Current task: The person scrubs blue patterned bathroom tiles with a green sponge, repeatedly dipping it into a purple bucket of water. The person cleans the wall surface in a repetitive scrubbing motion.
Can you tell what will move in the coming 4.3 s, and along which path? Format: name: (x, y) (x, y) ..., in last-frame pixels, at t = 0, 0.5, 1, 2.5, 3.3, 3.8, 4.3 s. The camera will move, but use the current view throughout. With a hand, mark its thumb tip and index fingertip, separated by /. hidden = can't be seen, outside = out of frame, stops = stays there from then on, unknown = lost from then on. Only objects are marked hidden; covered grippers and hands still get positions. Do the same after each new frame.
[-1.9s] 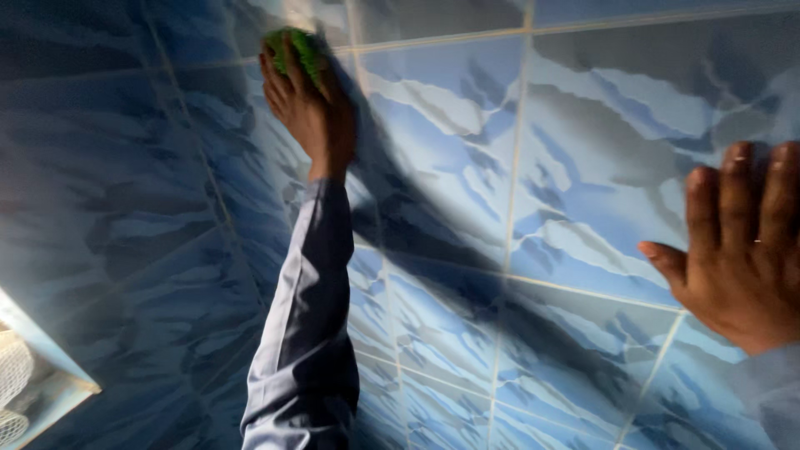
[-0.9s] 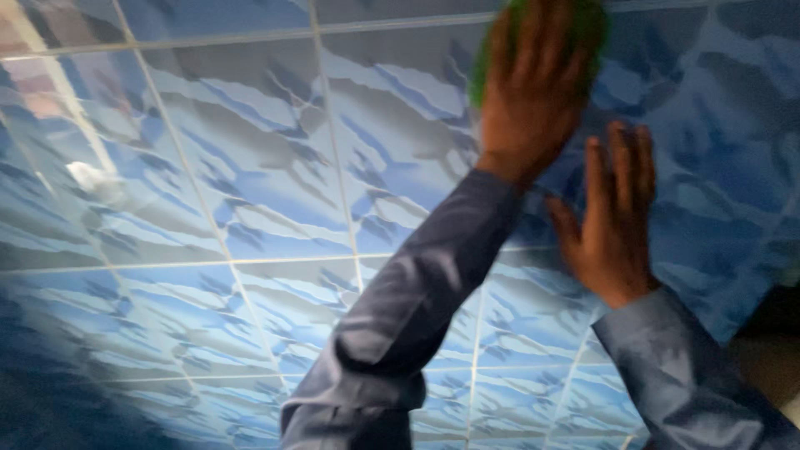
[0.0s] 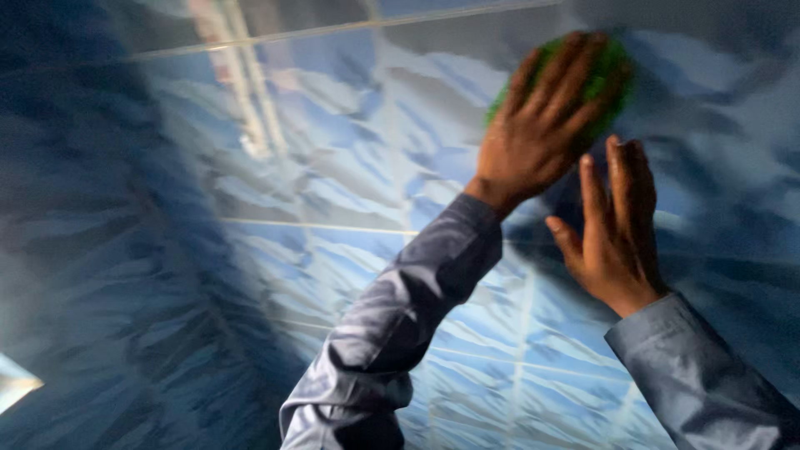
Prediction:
green mesh sponge: (562, 85) (235, 65) (196, 127) (632, 195) (187, 148) (280, 206) (525, 217)
left hand: (597, 126)/(620, 68) (271, 90)/(236, 45) (221, 124)/(182, 112) (644, 238)/(678, 200) (213, 155)/(180, 134) (299, 202)/(270, 196) (568, 228)/(534, 194)
right hand: (548, 220)/(585, 156) (424, 247)/(434, 178) (413, 249)/(426, 184) (629, 286)/(683, 239) (423, 284)/(431, 225) (414, 284)/(426, 229) (551, 316)/(580, 265)

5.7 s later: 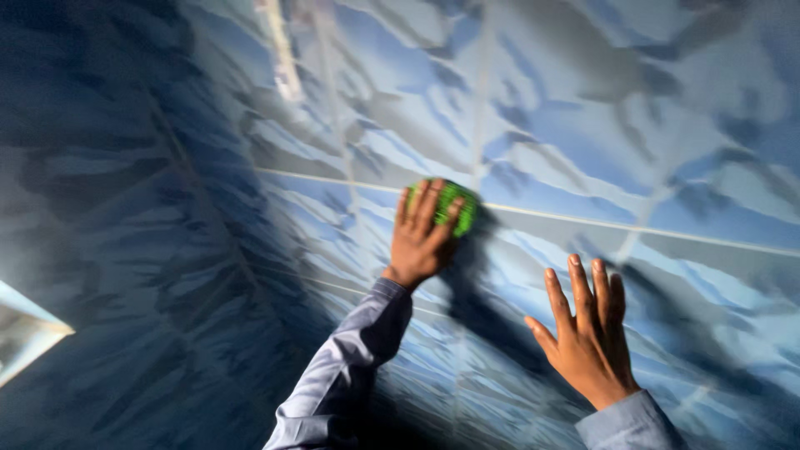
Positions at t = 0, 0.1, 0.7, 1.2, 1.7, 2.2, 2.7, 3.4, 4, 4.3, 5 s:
green mesh sponge: (445, 207) (393, 197) (316, 230) (569, 247) outside (687, 301) (424, 236) (375, 264) (658, 297) outside (562, 307)
left hand: (456, 232)/(459, 200) (407, 216)/(404, 185) (334, 225)/(306, 218) (599, 265)/(575, 230) outside (694, 329)/(740, 305) (436, 254)/(431, 224) (390, 259)/(366, 257) (693, 318)/(690, 281) outside (562, 330)/(587, 302)
right hand: (529, 319)/(550, 272) (521, 318)/(540, 270) (510, 330)/(537, 276) (625, 367)/(676, 314) outside (691, 362)/(754, 325) (514, 350)/(535, 300) (516, 365)/(532, 309) (678, 400)/(716, 351) (769, 427)/outside (589, 388)/(617, 344)

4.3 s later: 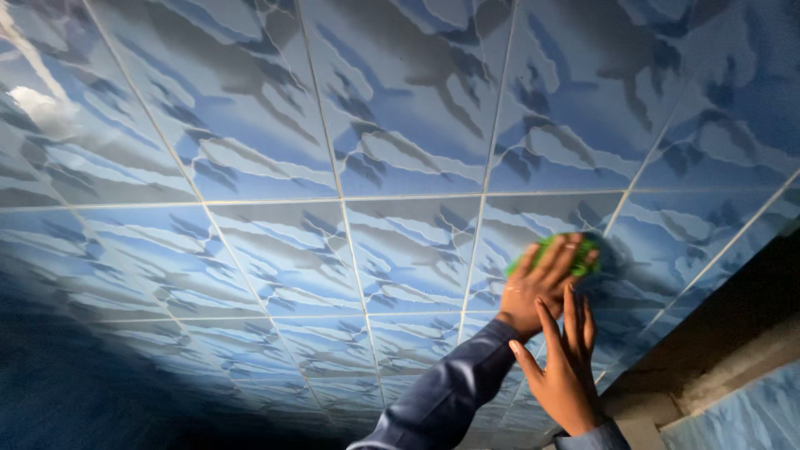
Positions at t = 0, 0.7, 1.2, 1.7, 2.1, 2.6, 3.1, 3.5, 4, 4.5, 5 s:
green mesh sponge: (556, 260) (358, 287) (82, 312) (208, 323) (379, 298) (594, 331) (542, 411) (496, 410) (400, 398) outside outside
left hand: (575, 291)/(592, 253) (366, 307)/(376, 277) (124, 315)/(72, 300) (221, 310)/(198, 323) (406, 301)/(370, 288) (592, 354)/(612, 328) (522, 398)/(525, 358) (478, 378)/(502, 377) (377, 381)/(398, 363) outside outside
right hand: (512, 346)/(540, 300) (386, 361)/(399, 313) (297, 372)/(298, 318) (343, 400)/(339, 353) (449, 417)/(447, 381) (584, 433)/(595, 412) (550, 409)/(555, 391) (497, 403)/(509, 371) (397, 395)/(411, 365) (309, 316)/(314, 250) (356, 225)/(351, 134)

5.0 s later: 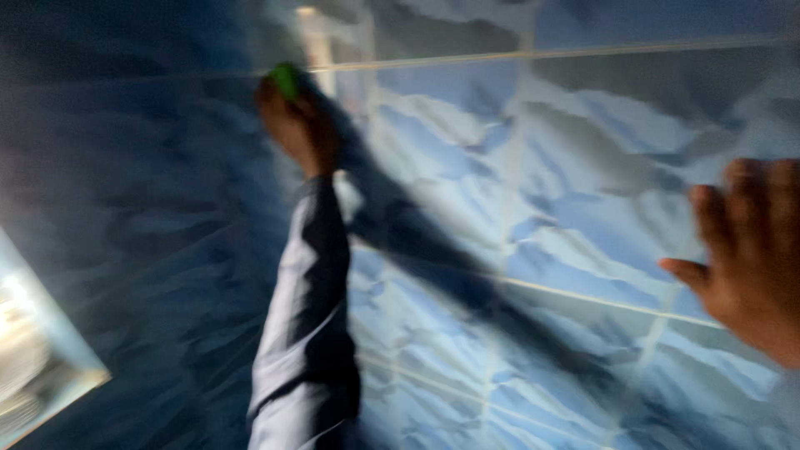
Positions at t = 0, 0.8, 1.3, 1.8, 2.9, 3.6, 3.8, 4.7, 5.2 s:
green mesh sponge: (285, 82) outside outside outside (295, 145) (750, 183) outside (621, 217) (367, 167)
left hand: (298, 86)/(277, 67) outside outside outside (307, 149)/(282, 137) (792, 208)/(758, 155) outside (627, 245)/(654, 201) (386, 186)/(360, 152)
right hand: (664, 273)/(699, 197) (781, 293)/outside outside (755, 287)/outside (564, 291)/(598, 221) outside outside (644, 324)/(681, 265) (582, 328)/(601, 268)

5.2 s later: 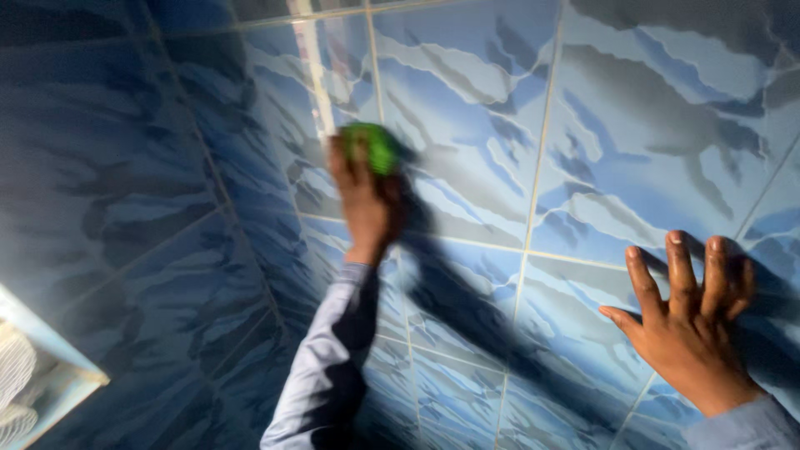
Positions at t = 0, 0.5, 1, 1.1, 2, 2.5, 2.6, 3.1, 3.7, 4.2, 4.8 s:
green mesh sponge: (368, 150) (354, 197) (665, 244) (763, 258) outside (448, 258) (398, 243) (327, 248) (629, 308) outside (650, 364)
left hand: (388, 170)/(359, 134) (372, 198)/(339, 192) (683, 265)/(658, 223) (788, 286)/(774, 239) outside (461, 278)/(453, 242) (416, 260)/(395, 227) (343, 254)/(318, 242) (665, 326)/(614, 291) outside (661, 395)/(675, 356)
right hand: (602, 313)/(626, 254) (599, 321)/(624, 265) (742, 417)/(793, 341) outside outside (564, 363)/(588, 315) (558, 362)/(586, 314) (559, 373)/(589, 325) (726, 428)/(780, 380) outside (677, 449)/(743, 411)

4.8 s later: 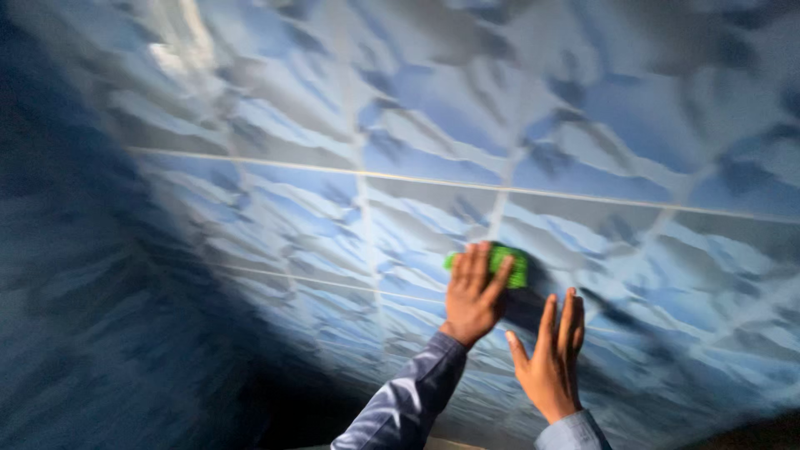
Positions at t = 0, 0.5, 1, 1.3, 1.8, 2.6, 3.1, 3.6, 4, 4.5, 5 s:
green mesh sponge: (491, 266) (267, 229) (214, 251) (307, 269) (508, 292) (649, 399) (426, 364) (317, 398) outside outside (318, 410)
purple plastic water dipper: hidden hidden hidden hidden hidden hidden (289, 394) (289, 394) (289, 394) (289, 395) (336, 398)
left hand: (500, 291)/(510, 256) (292, 243)/(250, 218) (239, 260)/(208, 247) (325, 271)/(298, 255) (514, 304)/(507, 278) (632, 382)/(639, 360) (422, 354)/(428, 341) (299, 385)/(312, 375) (298, 449)/(300, 449) outside (326, 410)/(320, 400)
right hand: (508, 334)/(553, 295) (430, 329)/(445, 285) (432, 341)/(445, 292) (444, 372)/(452, 314) (563, 379)/(591, 328) (696, 428)/(673, 408) (428, 378)/(435, 355) (321, 403)/(330, 389) (311, 412)/(318, 402) (317, 388)/(320, 385) (372, 412)/(374, 408)

